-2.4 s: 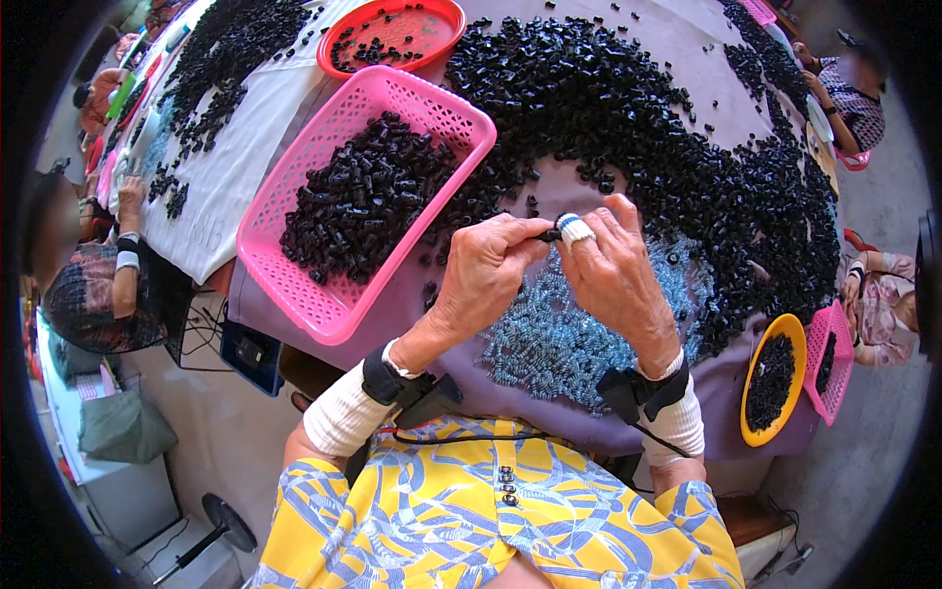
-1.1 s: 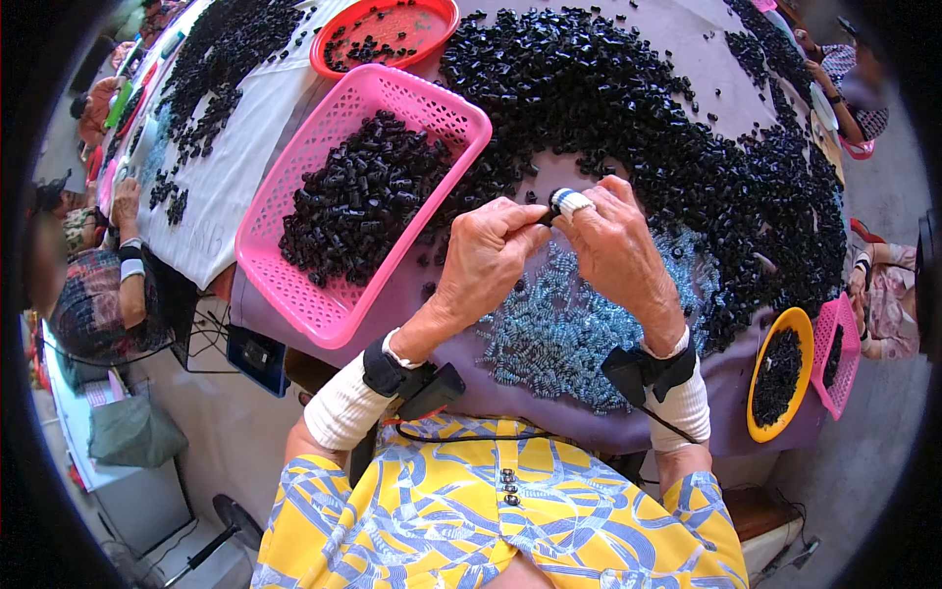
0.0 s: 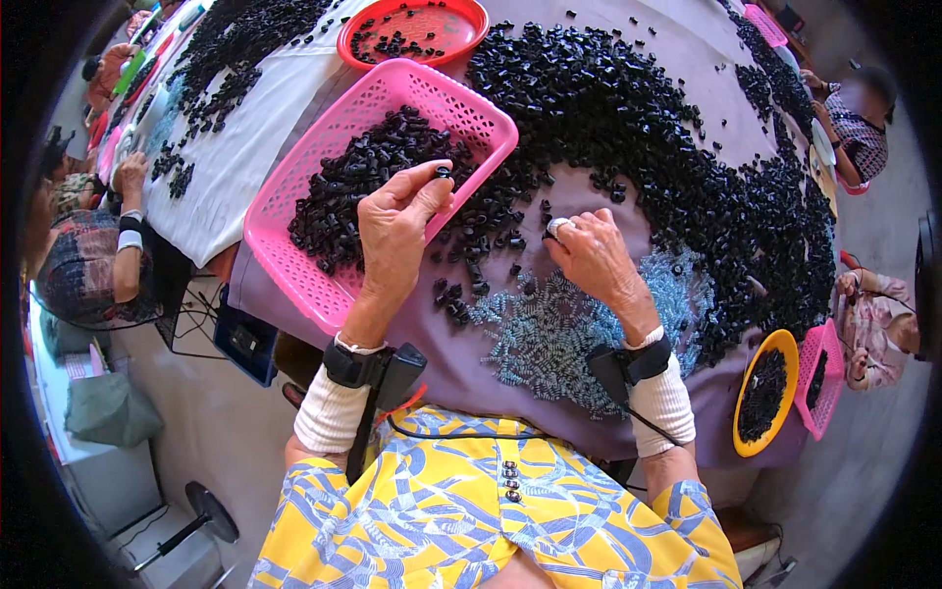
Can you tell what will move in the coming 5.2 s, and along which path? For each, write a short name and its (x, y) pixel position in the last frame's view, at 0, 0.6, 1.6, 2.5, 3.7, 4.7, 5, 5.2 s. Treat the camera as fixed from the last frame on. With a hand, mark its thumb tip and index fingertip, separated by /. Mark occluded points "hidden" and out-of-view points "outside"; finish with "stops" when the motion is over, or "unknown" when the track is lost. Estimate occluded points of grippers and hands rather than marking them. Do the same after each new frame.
small black plastic piece: (443, 172) (456, 176) (534, 218) (563, 248) (553, 251) (544, 239) stops
left hand: (441, 179)/(443, 162) (453, 183)/(454, 165) (535, 233)/(539, 214) (560, 261)/(569, 234) (539, 264)/(555, 239) (530, 252)/(545, 228) stops
right hand: (549, 241)/(563, 242) (526, 210)/(524, 211) (549, 245)/(561, 236) (582, 260)/(593, 253) (579, 268)/(577, 258) (561, 250)/(565, 243) stops

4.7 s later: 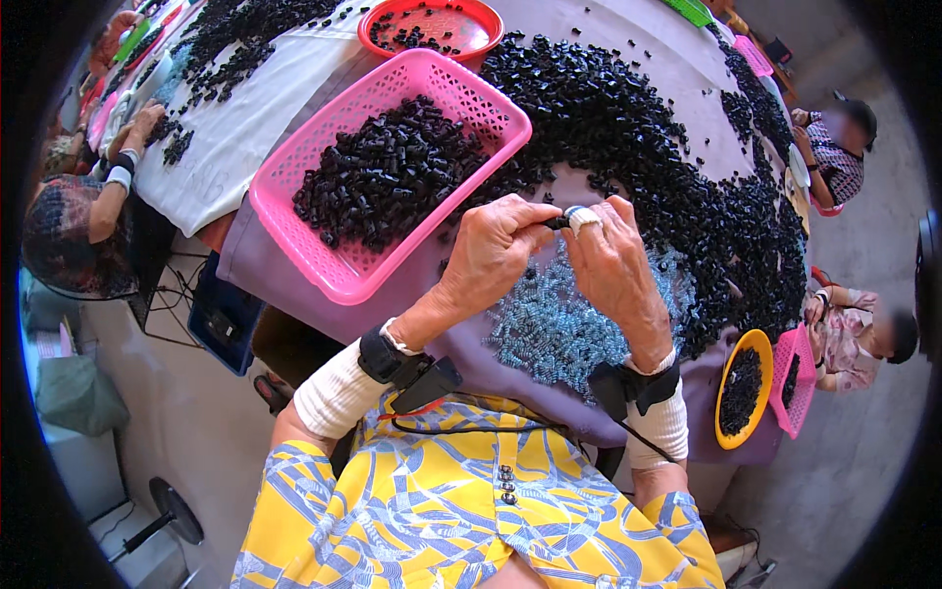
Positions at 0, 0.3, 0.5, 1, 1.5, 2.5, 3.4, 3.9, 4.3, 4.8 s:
small black plastic piece: hidden hidden hidden hidden hidden (459, 165) (542, 191) (549, 190) (540, 193) (554, 195)
left hand: (540, 234)/(556, 213) (540, 234)/(556, 212) (538, 232)/(553, 211) (540, 228)/(552, 207) (555, 244)/(558, 232) (456, 172)/(461, 157) (538, 199)/(547, 188) (549, 200)/(553, 185) (543, 203)/(547, 189) (550, 209)/(554, 188)
right hand: (570, 233)/(574, 226) (575, 240)/(574, 233) (571, 237)/(570, 231) (568, 231)/(569, 229) (572, 238)/(577, 235) (547, 218)/(561, 220) (557, 209)/(567, 197) (560, 214)/(570, 205) (559, 218)/(571, 213) (566, 204)/(575, 195)

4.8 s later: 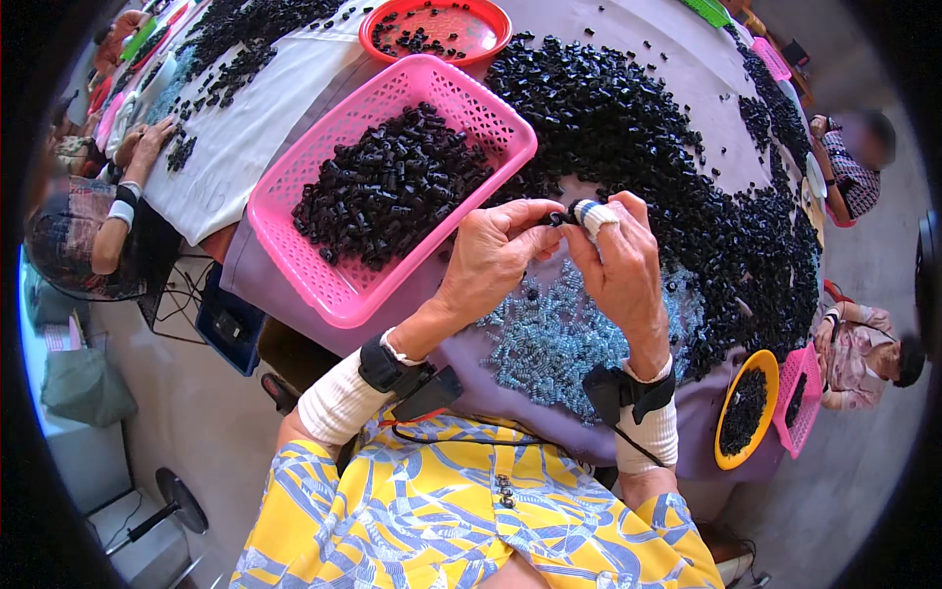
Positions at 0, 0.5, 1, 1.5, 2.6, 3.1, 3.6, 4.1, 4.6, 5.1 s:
small black plastic piece: hidden hidden hidden hidden hidden hidden hidden hidden (570, 195) (532, 194)
left hand: (552, 233)/(557, 209) (543, 235)/(554, 215) (538, 238)/(551, 217) (538, 245)/(554, 223) (544, 228)/(557, 245) (532, 213)/(550, 246) (540, 250)/(549, 264) (379, 156)/(420, 164) (524, 218)/(530, 219) (534, 204)/(536, 193)
right hand: (567, 229)/(578, 219) (567, 237)/(574, 225) (567, 233)/(577, 219) (571, 246)/(574, 233) (544, 247)/(567, 240) (543, 249)/(566, 247) (539, 268)/(559, 261) (574, 216)/(583, 211) (566, 205)/(572, 194) (577, 216)/(585, 208)

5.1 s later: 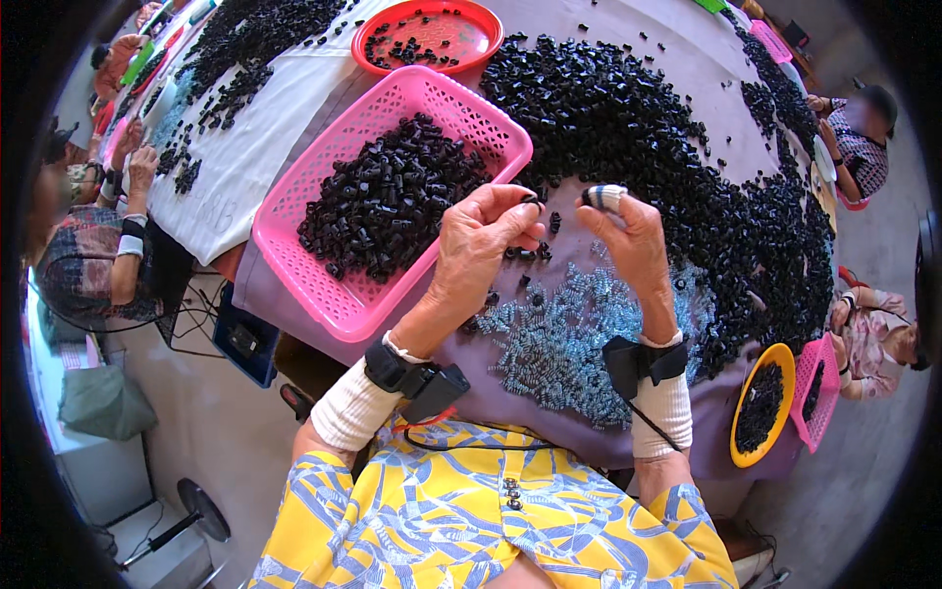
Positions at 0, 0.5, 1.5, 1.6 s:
small black plastic piece: (530, 200) (532, 219) (543, 234) (543, 234)
left hand: (532, 211)/(534, 199) (532, 229)/(533, 213) (541, 243)/(543, 230) (542, 244)/(544, 231)
right hand: (578, 219)/(587, 210) (594, 249)/(599, 238) (590, 244)/(601, 240) (587, 243)/(600, 240)

